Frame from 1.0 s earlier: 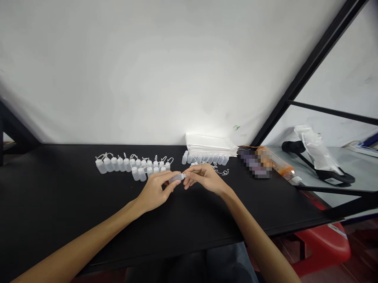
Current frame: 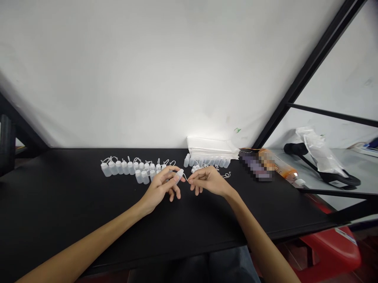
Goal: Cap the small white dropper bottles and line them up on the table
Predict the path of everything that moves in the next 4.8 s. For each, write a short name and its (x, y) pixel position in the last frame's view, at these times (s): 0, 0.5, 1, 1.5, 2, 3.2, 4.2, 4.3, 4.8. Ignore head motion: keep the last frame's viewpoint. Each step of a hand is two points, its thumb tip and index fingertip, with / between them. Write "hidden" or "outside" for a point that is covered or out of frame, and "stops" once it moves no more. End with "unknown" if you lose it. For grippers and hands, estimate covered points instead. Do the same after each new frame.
small translucent dropper bottle: (178, 175) (177, 176) (183, 183) stops
white nozzle cap: hidden hidden hidden (200, 179) (189, 177) (186, 182) stops
left hand: (181, 175)/(181, 171) (180, 172)/(180, 170) (184, 181)/(186, 181) (184, 179)/(185, 181) (182, 177)/(183, 181) (182, 180)/(184, 179) stops
right hand: (189, 182)/(188, 184) (178, 184)/(184, 193) (202, 165)/(204, 170) (201, 175)/(201, 177) (191, 172)/(192, 175) (185, 184)/(187, 186) (185, 180)/(190, 189) (185, 179)/(192, 190) (184, 180)/(186, 184)

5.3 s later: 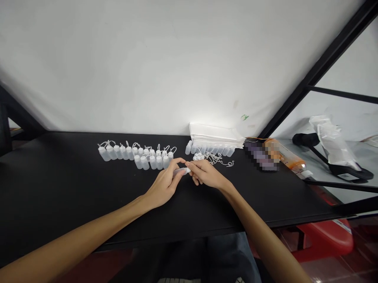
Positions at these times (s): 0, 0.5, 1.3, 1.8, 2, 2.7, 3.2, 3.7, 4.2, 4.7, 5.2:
small translucent dropper bottle: (181, 171) (178, 171) (177, 169) (179, 172) (180, 170) (178, 170) (182, 172) (181, 172) (180, 166) (179, 164) (178, 168)
white nozzle cap: (188, 170) (186, 169) (185, 167) (187, 169) (187, 168) (185, 168) (188, 170) (187, 172) (183, 159) (180, 157) (182, 164)
left hand: (185, 170)/(187, 162) (183, 171)/(186, 158) (182, 170)/(184, 157) (184, 173)/(186, 161) (185, 172)/(189, 169) (184, 171)/(186, 177) (185, 173)/(187, 179) (186, 173)/(187, 179) (183, 162)/(186, 167) (182, 161)/(185, 162) (184, 167)/(183, 172)
right hand: (186, 162)/(193, 177) (186, 169)/(187, 173) (185, 165)/(187, 172) (186, 162)/(193, 175) (186, 163)/(195, 174) (185, 164)/(190, 172) (186, 163)/(196, 175) (186, 169)/(190, 176) (190, 160)/(186, 166) (189, 164)/(187, 163) (194, 156)/(193, 158)

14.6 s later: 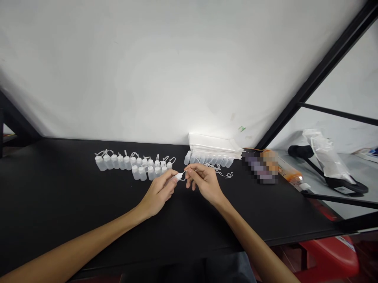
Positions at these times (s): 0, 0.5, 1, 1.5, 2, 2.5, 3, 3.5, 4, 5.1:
small translucent dropper bottle: (175, 178) (175, 179) (176, 178) (175, 180) (177, 184) (178, 185) (110, 188) (118, 180) (128, 173) (130, 174)
white nozzle cap: (180, 176) (180, 176) (181, 176) (180, 178) (182, 182) (180, 180) (111, 182) (117, 175) (127, 169) (129, 168)
thin white tip-cover tether: (184, 179) (184, 179) (185, 180) (183, 182) (185, 187) (187, 176) (116, 177) (120, 169) (130, 163) (132, 163)
left hand: (179, 177)/(179, 182) (178, 177)/(179, 182) (178, 177)/(180, 182) (179, 179)/(181, 185) (182, 183)/(183, 188) (183, 186)/(182, 181) (115, 189)/(113, 182) (124, 181)/(119, 178) (135, 175)/(125, 178) (171, 188)/(172, 187)
right hand: (187, 169)/(184, 172) (188, 168)/(185, 171) (188, 169)/(185, 172) (185, 172)/(182, 176) (186, 178)/(184, 183) (200, 163)/(196, 161) (212, 157)/(209, 159) (205, 161)/(203, 164) (207, 163)/(203, 167) (227, 154)/(222, 154)

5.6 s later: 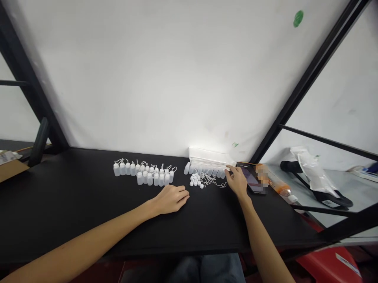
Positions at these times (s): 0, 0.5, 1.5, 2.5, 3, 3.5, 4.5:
small translucent dropper bottle: (227, 172) (229, 169) (182, 189) (184, 192) stops
thin white tip-cover tether: hidden hidden hidden (218, 176) (219, 175) (219, 174) (206, 177)
right hand: (227, 170)/(226, 167) (234, 167)/(233, 165) (216, 173)/(216, 173) (219, 171)/(218, 173) (220, 170)/(221, 172) (220, 168)/(220, 173) (207, 174)/(207, 177)

